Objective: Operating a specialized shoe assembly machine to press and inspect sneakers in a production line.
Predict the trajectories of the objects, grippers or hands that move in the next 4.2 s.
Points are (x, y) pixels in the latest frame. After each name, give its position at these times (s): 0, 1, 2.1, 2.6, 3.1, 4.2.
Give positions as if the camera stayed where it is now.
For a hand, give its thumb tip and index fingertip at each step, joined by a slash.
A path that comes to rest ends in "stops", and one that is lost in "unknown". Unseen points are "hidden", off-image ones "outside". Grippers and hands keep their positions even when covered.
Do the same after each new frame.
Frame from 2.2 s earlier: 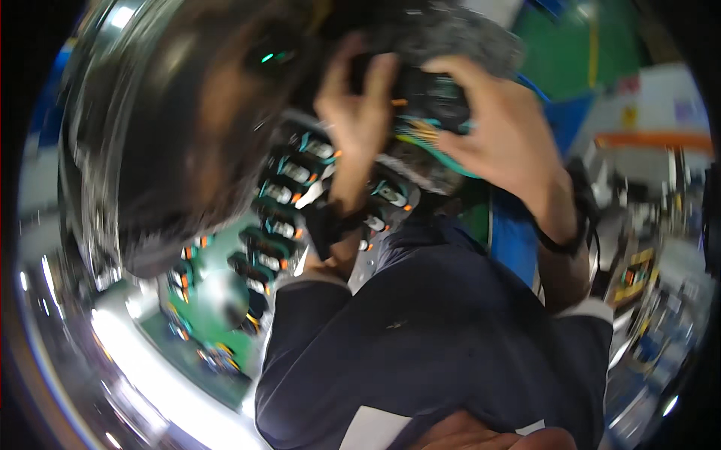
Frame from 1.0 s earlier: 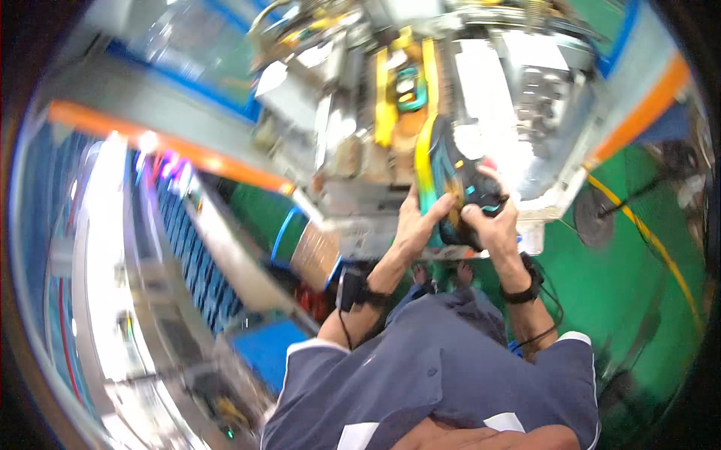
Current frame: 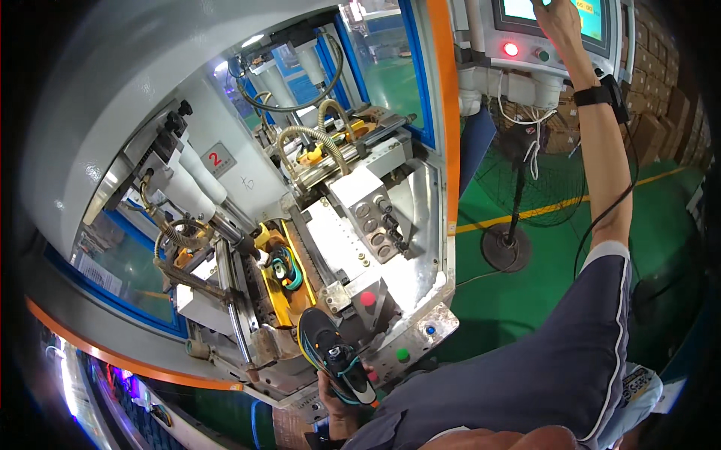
black sneaker with teal and yellow sole: (335, 355) (351, 364) outside outside hidden (347, 321)
left hand: (314, 373)/(346, 352) (327, 380)/(356, 358) outside outside outside (318, 324)/(320, 316)
right hand: outside (536, 9)/outside outside outside outside (373, 315)/(368, 286)

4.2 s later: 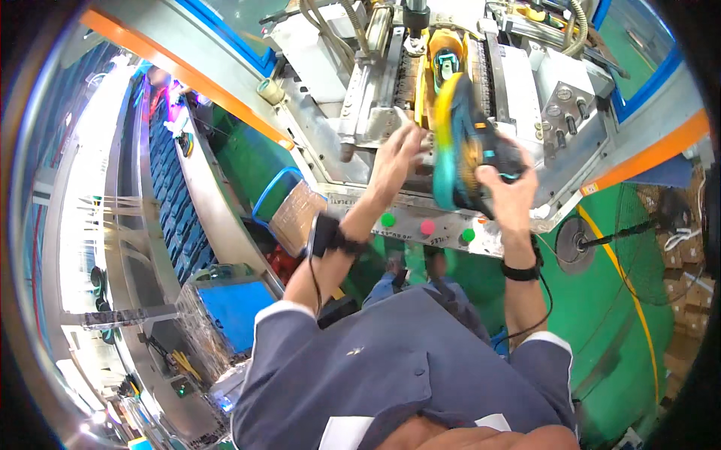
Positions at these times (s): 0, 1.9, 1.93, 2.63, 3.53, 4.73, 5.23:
black sneaker with teal and yellow sole: (471, 146) (429, 67) stops
black sneaker with teal and yellow sole: (447, 65) (330, 275) (329, 284) (305, 407) (312, 404) hidden hidden
black sneaker with teal and yellow sole: hidden hidden hidden hidden (128, 376) (130, 385) (144, 408)
left hand: (414, 130)/(418, 126) (334, 295)/(335, 290) (334, 301)/(335, 297) (307, 411)/(312, 409) (309, 400)/(316, 410) (127, 375)/(117, 381) (143, 399)/(138, 406)
right hand: (481, 168)/(499, 137) (377, 204)/(372, 202) (376, 203)/(372, 201) (340, 194)/(340, 187) (125, 349)/(122, 346) (194, 328)/(193, 326) (193, 330)/(194, 327)

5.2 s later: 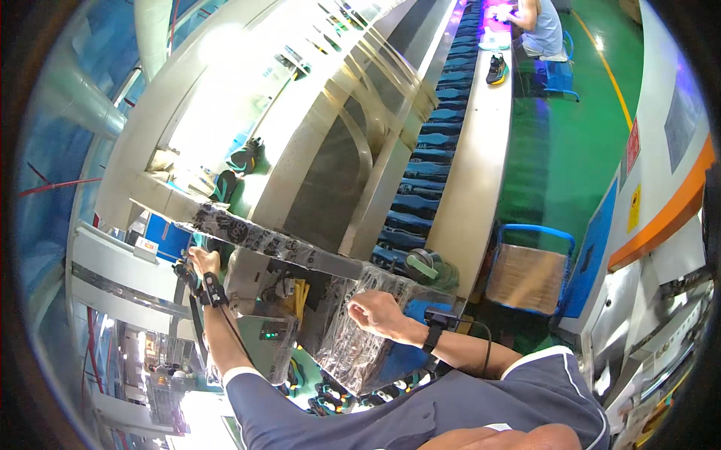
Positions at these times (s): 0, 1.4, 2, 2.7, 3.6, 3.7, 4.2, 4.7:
black sneaker with teal and yellow sole: (203, 253) (342, 334) (343, 331) (341, 321) hidden hidden hidden hidden
left hand: (210, 251)/(197, 250) (336, 326)/(324, 309) stops
right hand: (353, 309)/(358, 309) (360, 364)/(336, 313) (371, 347)/(370, 325) (362, 333)/(351, 307) unknown

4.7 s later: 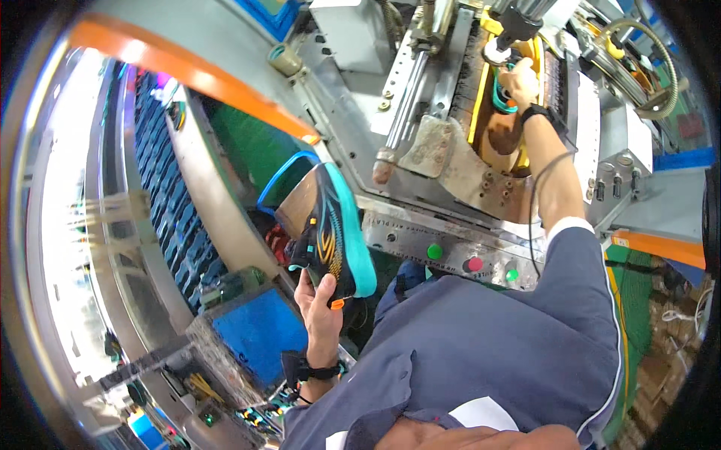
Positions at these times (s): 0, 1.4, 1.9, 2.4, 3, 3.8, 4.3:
black sneaker with teal and yellow sole: (335, 236) (319, 401) (317, 401) (310, 401) (319, 406) stops
black sneaker with teal and yellow sole: (507, 88) hidden hidden hidden hidden (586, 168) (512, 75)
black sneaker with teal and yellow sole: hidden hidden hidden hidden (161, 422) (521, 262) (614, 233)
left hand: (330, 276)/(325, 252) (321, 400)/(328, 401) (319, 391)/(324, 401) (315, 394)/(317, 401) (268, 417)/(267, 399) (506, 279)/(480, 219) (521, 92)/(493, 73)
right hand: (502, 70)/(522, 67) (185, 330)/(180, 323) unknown

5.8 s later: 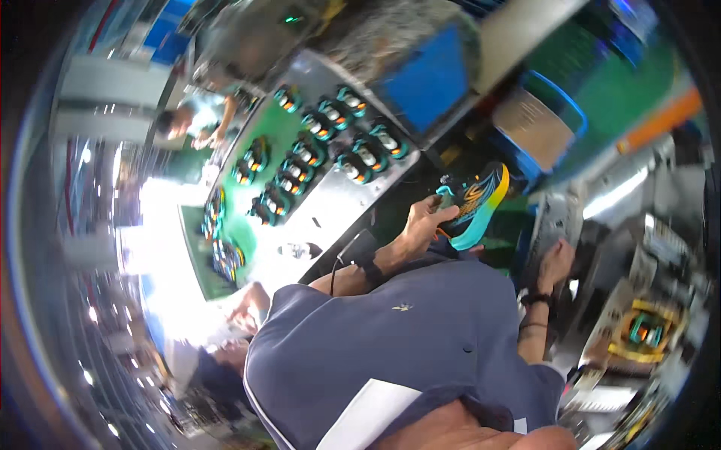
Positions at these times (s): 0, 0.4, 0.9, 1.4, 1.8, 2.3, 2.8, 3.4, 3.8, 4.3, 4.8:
black sneaker with teal and yellow sole: (473, 206) (328, 146) (279, 123) (276, 114) hidden hidden hidden hidden hidden hidden hidden
black sneaker with teal and yellow sole: (647, 331) (647, 331) (647, 331) (647, 331) (647, 331) (647, 331) (647, 331) (647, 331) (651, 331) (645, 318) (560, 164)
black sneaker with teal and yellow sole: hidden hidden hidden hidden (216, 4) outside outside (581, 356) (554, 436) (640, 366) (650, 330)
left hand: (454, 206)/(455, 199) (336, 162)/(339, 160) (290, 123)/(294, 131) (278, 113)/(276, 117) (193, 31)/(181, 32) (219, 1)/(214, 7) (234, 9)/outside (631, 315)/(661, 334) (640, 341)/(652, 313) (639, 306)/(640, 298) (527, 164)/(524, 154)
right hand: (558, 245)/(561, 240) (573, 203)/(578, 197) (462, 23)/(462, 14) (472, 35)/(472, 20) (430, 31)/(429, 21) (418, 31)/(417, 22) outside (553, 373)/(584, 380) (541, 445)/outside (646, 376)/(639, 386) (649, 318)/(653, 332)

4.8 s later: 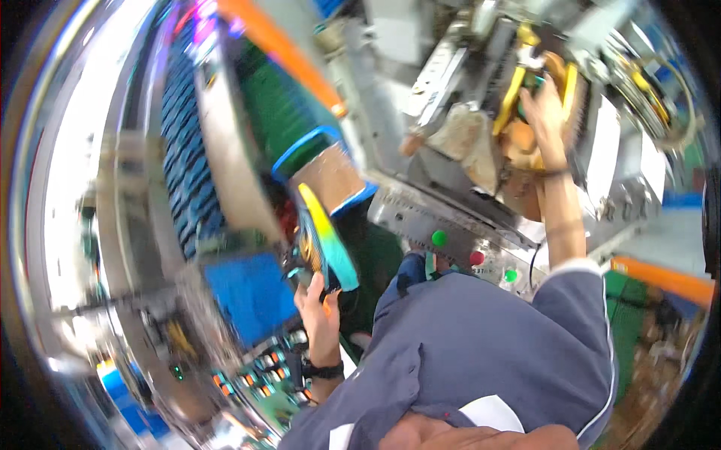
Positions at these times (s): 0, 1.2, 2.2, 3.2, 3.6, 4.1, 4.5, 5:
black sneaker with teal and yellow sole: (321, 242) (274, 401) (262, 386) (262, 386) (262, 386) hidden hidden hidden
black sneaker with teal and yellow sole: (534, 90) hidden hidden hidden hidden hidden hidden (549, 218)
black sneaker with teal and yellow sole: (130, 344) (130, 344) (130, 344) (142, 361) (230, 267) (231, 274) (227, 288) (343, 228)
left hand: (315, 279)/(312, 269) (280, 399)/(286, 395) (259, 397)/(261, 405) (133, 404)/(130, 400) (197, 325)/(190, 321) (213, 337)/(198, 341) (212, 341)/(197, 342) (312, 299)/(320, 284)
right hand: (520, 94)/(537, 84) (256, 240)/(249, 233) (220, 202)/(215, 191) (184, 300)/(166, 275) (222, 318)/(199, 300) (209, 332)/(182, 312) (212, 330)/(191, 309) (354, 313)/(366, 266)

